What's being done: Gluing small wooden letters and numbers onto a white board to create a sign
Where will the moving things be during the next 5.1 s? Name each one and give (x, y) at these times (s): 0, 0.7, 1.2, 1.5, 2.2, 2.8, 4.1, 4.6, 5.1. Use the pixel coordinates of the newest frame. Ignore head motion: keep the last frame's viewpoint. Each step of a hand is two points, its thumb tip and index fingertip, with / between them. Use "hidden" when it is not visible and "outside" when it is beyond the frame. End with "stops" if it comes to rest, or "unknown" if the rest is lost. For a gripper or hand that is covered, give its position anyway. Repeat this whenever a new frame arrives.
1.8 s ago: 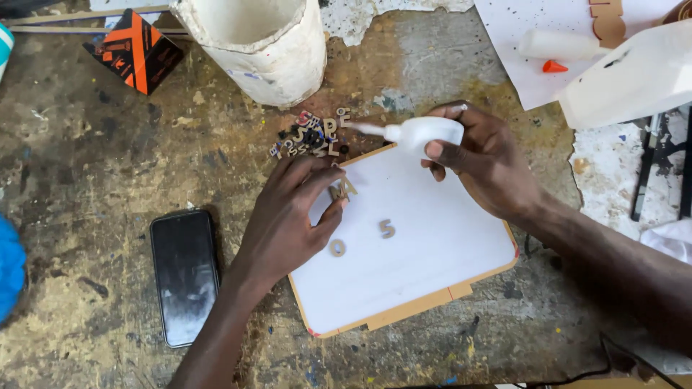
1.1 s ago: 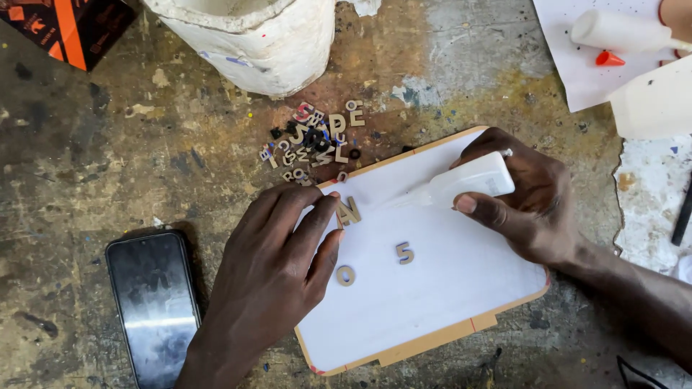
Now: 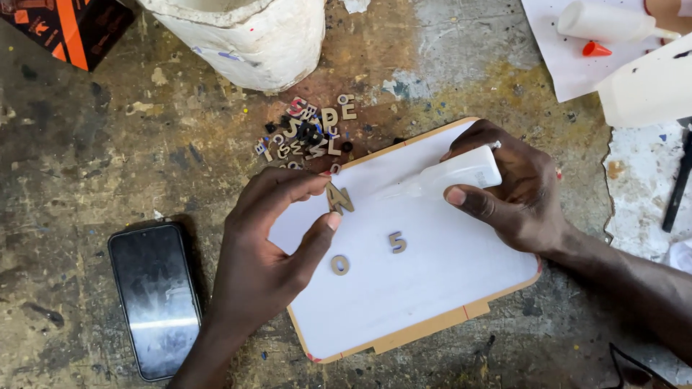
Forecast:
flat glue bottle with thin nozzle: (456, 175) (456, 178) (457, 179) (456, 178) (456, 170) (461, 168) (464, 171) (458, 176) (472, 161)
right hand: (451, 191)/(451, 162) (447, 198)/(448, 168) (446, 199)/(449, 167) (447, 196)/(449, 166) (447, 188)/(448, 155) (450, 185)/(453, 156) (454, 189)/(454, 157) (447, 194)/(449, 160) (462, 178)/(476, 151)

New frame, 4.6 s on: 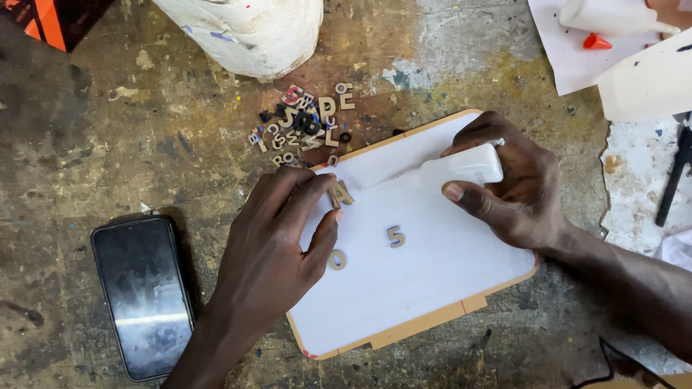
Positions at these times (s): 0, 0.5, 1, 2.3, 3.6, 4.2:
flat glue bottle with thin nozzle: (460, 170) (473, 153) (491, 92) (471, 70) stops
plain wooden letter A: (339, 193) (339, 192) (348, 197) (368, 215) outside outside
round white squeeze bottle: (608, 14) (608, 14) (608, 14) (676, 123) outside outside
translucent plastic jug: (648, 79) (648, 79) (648, 79) (648, 79) outside outside
left hand: (334, 212)/(332, 178) (329, 206)/(331, 166) (339, 212)/(340, 180) (363, 233)/(366, 199) outside outside
right hand: (449, 188)/(451, 153) (465, 171)/(480, 144) (496, 113)/(509, 71) (616, 179)/(592, 161) outside outside

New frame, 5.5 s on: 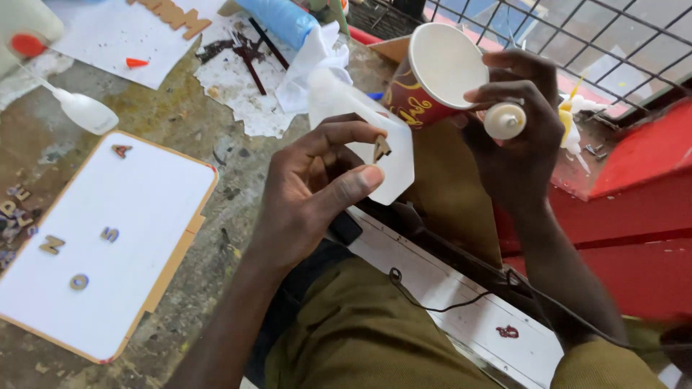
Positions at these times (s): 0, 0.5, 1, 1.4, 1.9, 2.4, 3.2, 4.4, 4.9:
plain wooden letter A: (381, 148) (434, 212) (397, 225) (395, 241) (395, 250) (392, 247) (396, 237) (354, 178) (262, 124)
round white squeeze bottle: (505, 121) (521, 193) (459, 234) (441, 260) (442, 270) (457, 255) (438, 265) hidden hidden
translucent plastic jug: (362, 135) (416, 189) (385, 211) (390, 224) (388, 230) stops
red paper cup: (437, 76) (470, 154) (436, 208) (422, 240) (421, 250) (419, 259) stops
blue plastic bottle: (276, 15) hidden hidden hidden hidden hidden hidden hidden (275, 29)
left hand: (377, 173)/(383, 137) (431, 231)/(434, 206) (396, 236)/(398, 221) (399, 248)/(401, 238) (396, 257)/(398, 248) (392, 255)/(393, 244) (393, 247)/(397, 233) (360, 190)/(350, 166) (271, 138)/(255, 121)
right hand: (455, 108)/(472, 98) (485, 182)/(498, 175) (444, 227)/(450, 221) (432, 257)/(431, 249) (431, 267)/(431, 261) (441, 253)/(449, 243) (438, 267)/(441, 258) (354, 179)/(353, 170) (272, 47)/(279, 30)

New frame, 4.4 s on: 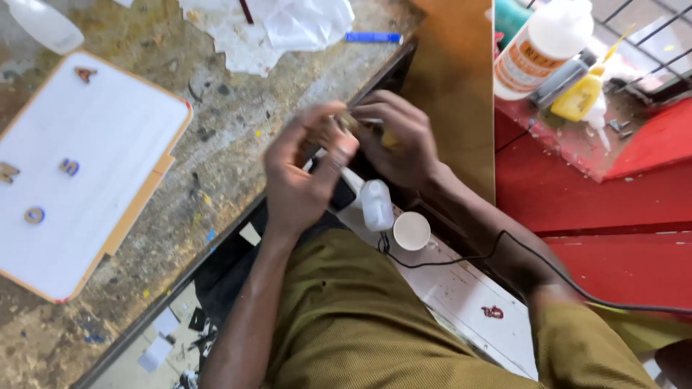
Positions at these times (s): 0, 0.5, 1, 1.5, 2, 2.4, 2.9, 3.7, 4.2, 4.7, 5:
plain wooden letter A: (344, 121) (241, 46) (244, 47) (364, 154) (326, 179) (330, 194) (338, 202) (261, 285) outside outside outside
blue plastic bottle: hidden outside (364, 35) (438, 108) (355, 184) (347, 201) (357, 210) (357, 214) (357, 214) hidden hidden
left hand: (350, 137)/(340, 106) (249, 63)/(233, 42) (252, 68)/(238, 45) (361, 169)/(358, 134) (329, 187)/(327, 172) (330, 201)/(329, 190) (338, 211)/(336, 196) (259, 297)/(250, 267) outside outside outside
right hand: (345, 124)/(345, 114) outside unknown

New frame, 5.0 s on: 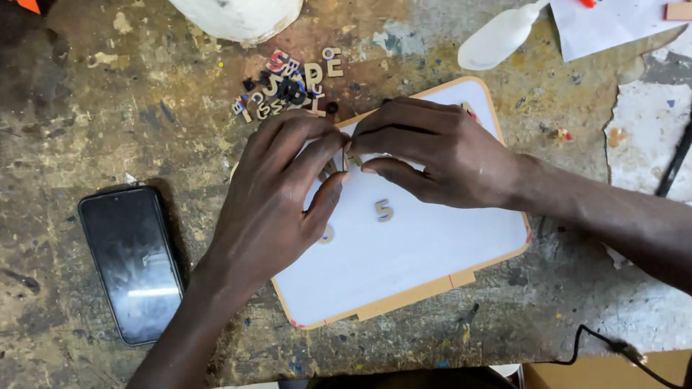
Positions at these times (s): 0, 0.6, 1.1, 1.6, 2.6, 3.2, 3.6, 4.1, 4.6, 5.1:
plain wooden letter A: (350, 158) (342, 146) (346, 145) (349, 153) (343, 162) stops
left hand: (340, 171)/(341, 146) (332, 161)/(334, 126) (336, 159)/(337, 121) (328, 161)/(325, 139) (331, 163)/(321, 163) (330, 168)/(326, 155) (330, 165)/(328, 154) (329, 166)/(326, 155) (332, 164)/(331, 149) (339, 168)/(332, 151)
right hand: (367, 166)/(355, 152) (366, 158)/(352, 146) (364, 154)/(353, 138) (363, 162)/(347, 140) (350, 166)/(344, 157) (352, 172)/(343, 154) (352, 173)/(346, 155) (356, 172)/(349, 156) stops

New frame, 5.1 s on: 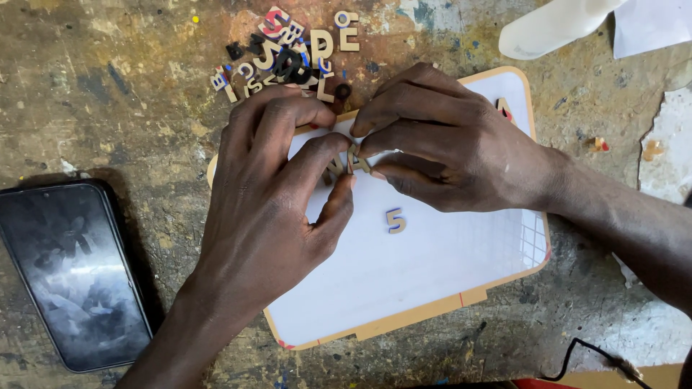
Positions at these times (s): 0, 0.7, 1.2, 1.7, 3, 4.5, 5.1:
left hand: (350, 169)/(342, 147) (346, 171)/(344, 147) (337, 167)/(343, 149) (337, 168)/(341, 154) (321, 170)/(338, 147) (340, 165)/(342, 151) (337, 166)/(341, 148)

